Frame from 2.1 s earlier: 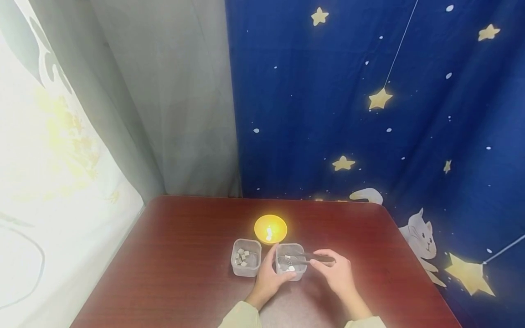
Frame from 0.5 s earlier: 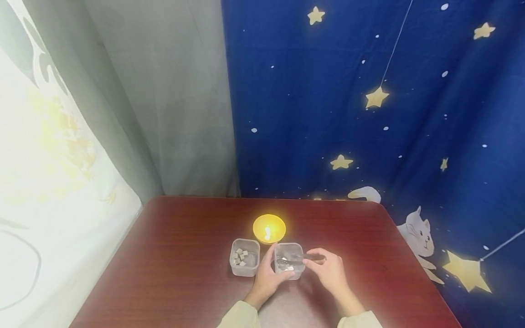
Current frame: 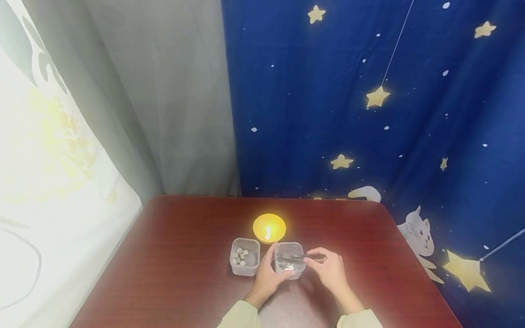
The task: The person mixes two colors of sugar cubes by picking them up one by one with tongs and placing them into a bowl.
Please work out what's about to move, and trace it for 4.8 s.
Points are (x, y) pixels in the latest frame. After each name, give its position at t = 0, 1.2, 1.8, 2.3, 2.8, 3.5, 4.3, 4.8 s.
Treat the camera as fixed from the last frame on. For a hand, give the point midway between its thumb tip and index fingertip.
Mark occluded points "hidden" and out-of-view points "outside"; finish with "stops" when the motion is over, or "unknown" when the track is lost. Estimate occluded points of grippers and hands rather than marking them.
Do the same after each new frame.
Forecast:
metal tongs: (301, 259) (308, 248) (310, 241) (310, 233) (306, 229) (306, 238) (306, 251) (308, 254)
white sugar cube: (284, 258) (284, 246) (285, 237) (285, 226) (280, 222) (264, 234) stops
right hand: (302, 258) (313, 249) (315, 242) (315, 236) (310, 232) (310, 240) (312, 251) (312, 254)

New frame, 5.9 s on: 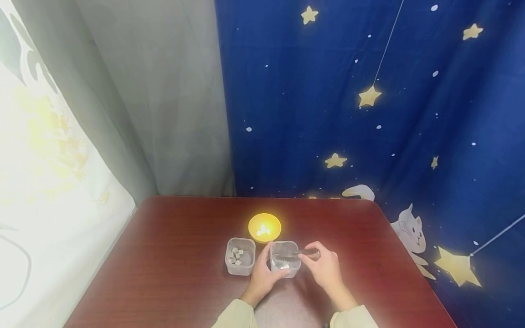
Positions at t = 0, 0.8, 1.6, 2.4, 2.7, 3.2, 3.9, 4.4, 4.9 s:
metal tongs: (298, 255) (297, 254) (303, 245) (303, 238) (303, 234) stops
white sugar cube: (285, 262) (283, 258) (281, 242) (278, 234) (278, 229) (278, 224) (276, 223) (264, 236) (264, 236)
right hand: (298, 254) (300, 252) (309, 245) (309, 239) (309, 236) (308, 232) stops

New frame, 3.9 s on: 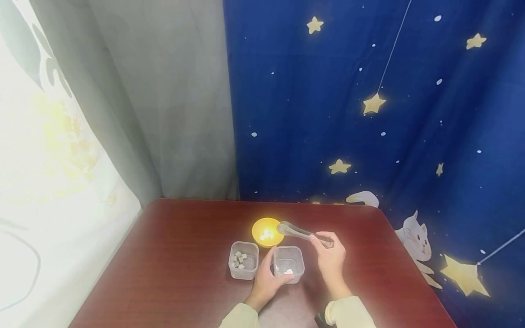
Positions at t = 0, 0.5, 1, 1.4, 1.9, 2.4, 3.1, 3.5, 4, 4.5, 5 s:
metal tongs: (305, 234) (305, 233) (305, 236) (305, 242) (307, 249) (306, 254) (301, 259) stops
white sugar cube: (281, 228) (269, 241) stops
right hand: (310, 236) (310, 234) (311, 238) (313, 244) (315, 249) (313, 252) (305, 257) stops

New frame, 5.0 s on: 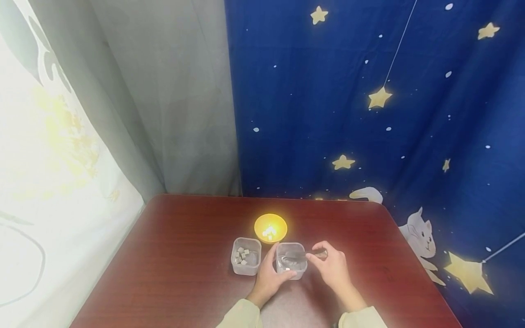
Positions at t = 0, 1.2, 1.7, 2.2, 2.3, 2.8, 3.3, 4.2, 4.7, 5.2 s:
metal tongs: (303, 256) (309, 249) (310, 244) (311, 239) (311, 238) (311, 234) (309, 225) (308, 224) (309, 236) (309, 247)
white sugar cube: (286, 261) (286, 248) (287, 241) (286, 235) (286, 235) (286, 230) (284, 219) (270, 230) stops
right hand: (305, 255) (313, 247) (316, 244) (318, 239) (318, 239) (318, 236) (315, 226) (315, 225) (316, 237) (316, 247)

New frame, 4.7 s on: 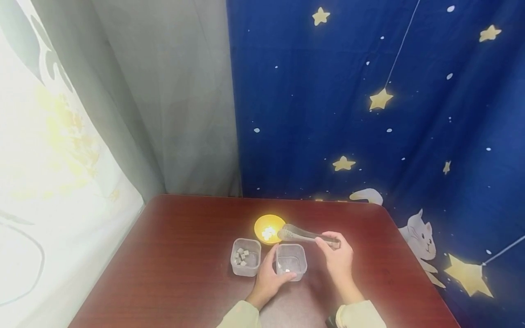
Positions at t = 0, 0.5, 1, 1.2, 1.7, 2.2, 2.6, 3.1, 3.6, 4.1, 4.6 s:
metal tongs: (308, 237) (309, 248) (307, 254) (306, 257) (305, 258) (305, 258) (307, 255) (308, 253) (308, 255) (306, 258) (310, 253)
white sugar cube: (287, 271) (287, 271) (287, 271) hidden hidden hidden (289, 265) (286, 261) (288, 268) (288, 265) (290, 256)
right hand: (315, 238) (315, 248) (312, 251) (311, 253) (308, 253) (308, 254) (310, 251) (312, 250) (311, 252) (310, 254) (314, 250)

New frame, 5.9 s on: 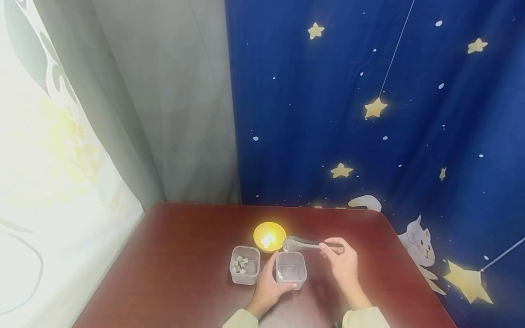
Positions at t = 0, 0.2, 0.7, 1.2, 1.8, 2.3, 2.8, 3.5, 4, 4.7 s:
metal tongs: (312, 245) (312, 240) (311, 232) (307, 231) (309, 245) (308, 253) (305, 263) stops
white sugar cube: (287, 244) (288, 237) (287, 227) (275, 243) stops
right hand: (319, 245) (319, 240) (317, 233) (314, 233) (315, 245) (315, 253) (308, 261) stops

